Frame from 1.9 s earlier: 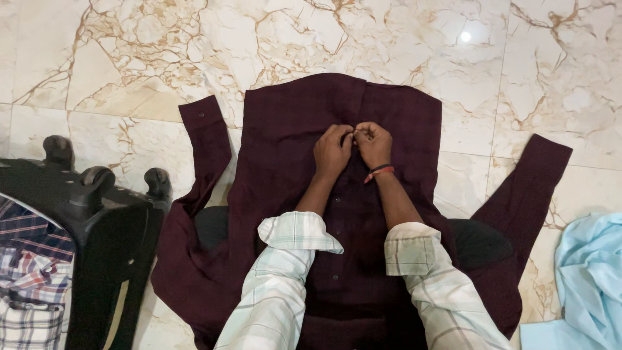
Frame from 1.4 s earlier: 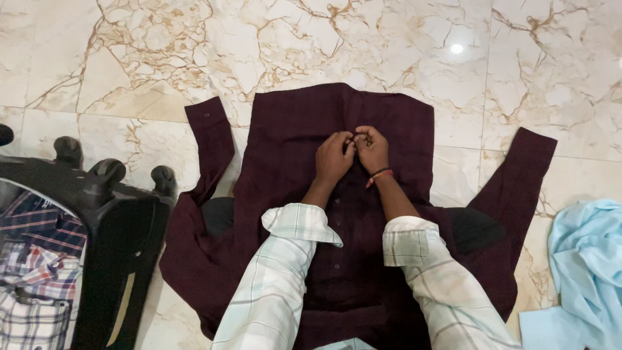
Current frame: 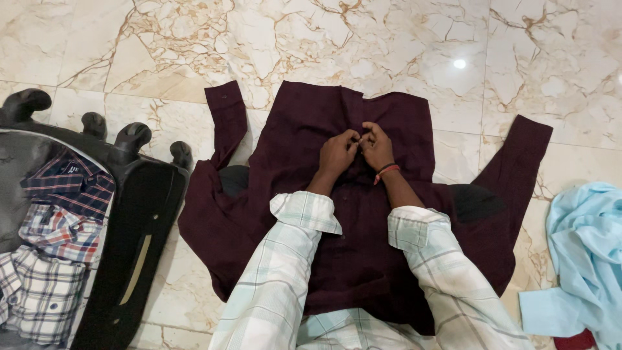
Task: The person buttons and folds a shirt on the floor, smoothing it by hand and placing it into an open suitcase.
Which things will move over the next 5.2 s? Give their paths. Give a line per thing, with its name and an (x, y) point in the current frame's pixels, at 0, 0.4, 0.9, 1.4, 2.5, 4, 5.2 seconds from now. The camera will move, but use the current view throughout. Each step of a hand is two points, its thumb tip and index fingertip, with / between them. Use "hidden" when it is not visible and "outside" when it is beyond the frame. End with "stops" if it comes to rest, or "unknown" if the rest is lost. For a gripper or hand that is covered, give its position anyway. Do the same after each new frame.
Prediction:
maroon long-sleeved shirt: (348, 196) (348, 196) (349, 197) (349, 197) (345, 193) (342, 165) (341, 165)
left hand: (356, 144)/(357, 137) (356, 143)/(357, 135) (356, 141)/(356, 134) (357, 141)/(356, 133) (355, 127)/(353, 124) (315, 94)/(295, 78) (315, 94)/(297, 83)
right hand: (362, 140)/(363, 126) (361, 138)/(363, 125) (362, 137)/(363, 124) (364, 137)/(363, 125) (361, 125)/(360, 118) (389, 48)/(397, 40) (344, 88)/(343, 61)

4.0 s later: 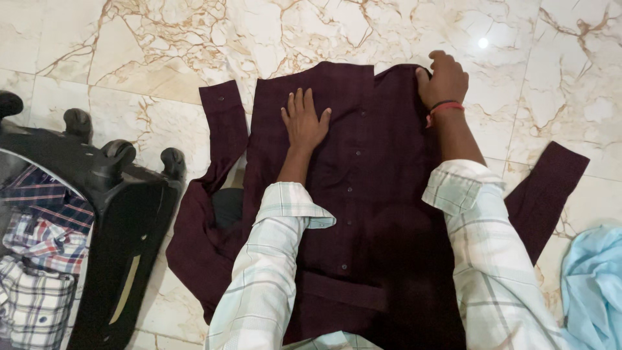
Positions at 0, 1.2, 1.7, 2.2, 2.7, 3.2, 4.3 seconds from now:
maroon long-sleeved shirt: (352, 194) (351, 194) (351, 191) (358, 157) (361, 147) (359, 153) (379, 45)
left hand: (328, 111)/(307, 90) (328, 112)/(309, 97) (316, 109)/(290, 91) (326, 64)/(300, 43) (334, 71)/(312, 36) (326, 158)/(320, 106) (348, 52)/outside
right hand: (420, 69)/(430, 59) (362, 108)/(364, 75) (370, 112)/(385, 81) (380, 71)/(403, 41) (381, 75)/(405, 42) (384, 154)/(411, 119) (411, 38)/outside

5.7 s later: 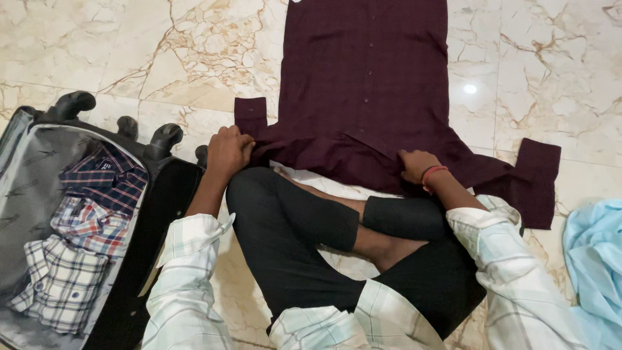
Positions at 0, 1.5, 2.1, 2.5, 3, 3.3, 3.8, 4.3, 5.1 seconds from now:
maroon long-sleeved shirt: (364, 83) (387, 67) (373, 70) (377, 75) (373, 70) (373, 68) (381, 66) (365, 102) (360, 96)
left hand: (253, 144)/(250, 141) (366, 93)/(361, 53) (304, 139)/(287, 112) (284, 134)/(284, 132) (298, 135)/(291, 120) (290, 125)/(290, 115) (295, 94)/(289, 71) (256, 154)/(261, 144) (310, 69)/(300, 69)
right hand: (402, 175)/(401, 153) (455, 119)/(455, 111) (434, 141)/(443, 132) (403, 184)/(400, 172) (458, 128)/(484, 116) (447, 148)/(457, 134) (494, 126)/(496, 111) (483, 198)/(479, 186) (418, 164)/(417, 148)

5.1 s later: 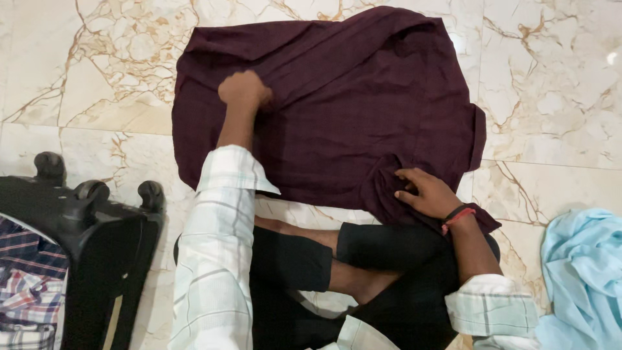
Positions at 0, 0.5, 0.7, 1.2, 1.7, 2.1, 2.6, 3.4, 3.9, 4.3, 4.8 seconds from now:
maroon long-sleeved shirt: (328, 117) (327, 111) (327, 109) (323, 97) (320, 97) (324, 95) (323, 95) (335, 96) (332, 95) (332, 119) (342, 130)
left hand: (268, 86)/(257, 84) (311, 33)/outside (262, 81)/(249, 56) (231, 33)/(223, 23) (208, 26)/(203, 19) outside (218, 28)/outside (186, 116)/(173, 113) (198, 169)/(198, 167) (199, 198)/(196, 194) (202, 203)/(192, 193)
right hand: (398, 195)/(396, 173) (399, 196)/(398, 174) (402, 194)/(398, 170) (421, 43)/(432, 28) (420, 4)/outside outside (401, 37)/outside (407, 101)/(417, 79) (407, 190)/(406, 149) (467, 210)/(467, 196) (445, 194)/(447, 194)

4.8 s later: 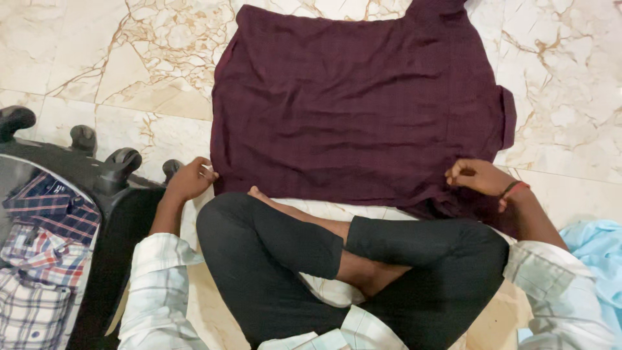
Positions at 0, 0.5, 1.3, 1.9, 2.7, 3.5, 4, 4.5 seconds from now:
maroon long-sleeved shirt: (358, 112) (351, 105) (353, 101) (355, 89) (355, 55) (351, 75) (355, 82) (355, 95)
left hand: (216, 174)/(207, 165) (224, 108)/(221, 107) (214, 97)/(199, 95) (300, 75)/(284, 55) (366, 24)/outside (332, 47)/(312, 20) (346, 90)/(331, 62) (275, 107)/(247, 94)
right hand: (454, 181)/(457, 181) (435, 119)/(461, 99) (436, 117)/(463, 97) (449, 91)/(471, 82) (376, 45)/(394, 15) (422, 52)/(446, 33) (365, 94)/(381, 68) (409, 121)/(436, 103)

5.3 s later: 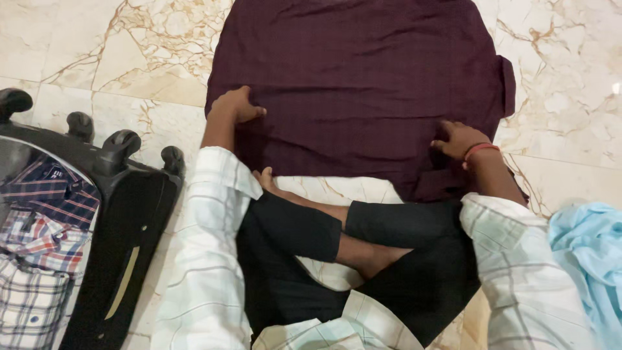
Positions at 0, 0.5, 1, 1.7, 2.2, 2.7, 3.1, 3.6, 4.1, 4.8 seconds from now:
left hand: (264, 116)/(247, 95) (236, 179)/(240, 167) (222, 161)/(223, 158) (224, 162)/(222, 159) (218, 151)/(222, 146) (229, 140)/(229, 136) (225, 145)/(225, 142) (226, 146)/(227, 141) (227, 148)/(227, 143) (218, 150)/(219, 145)
right hand: (432, 146)/(442, 124) (453, 195)/(449, 181) (499, 220)/(496, 208) (476, 214)/(473, 191) (490, 144)/(497, 136) (450, 162)/(473, 135) (493, 160)/(517, 159) (534, 139)/(524, 133) (425, 176)/(438, 141) (477, 176)/(476, 163)

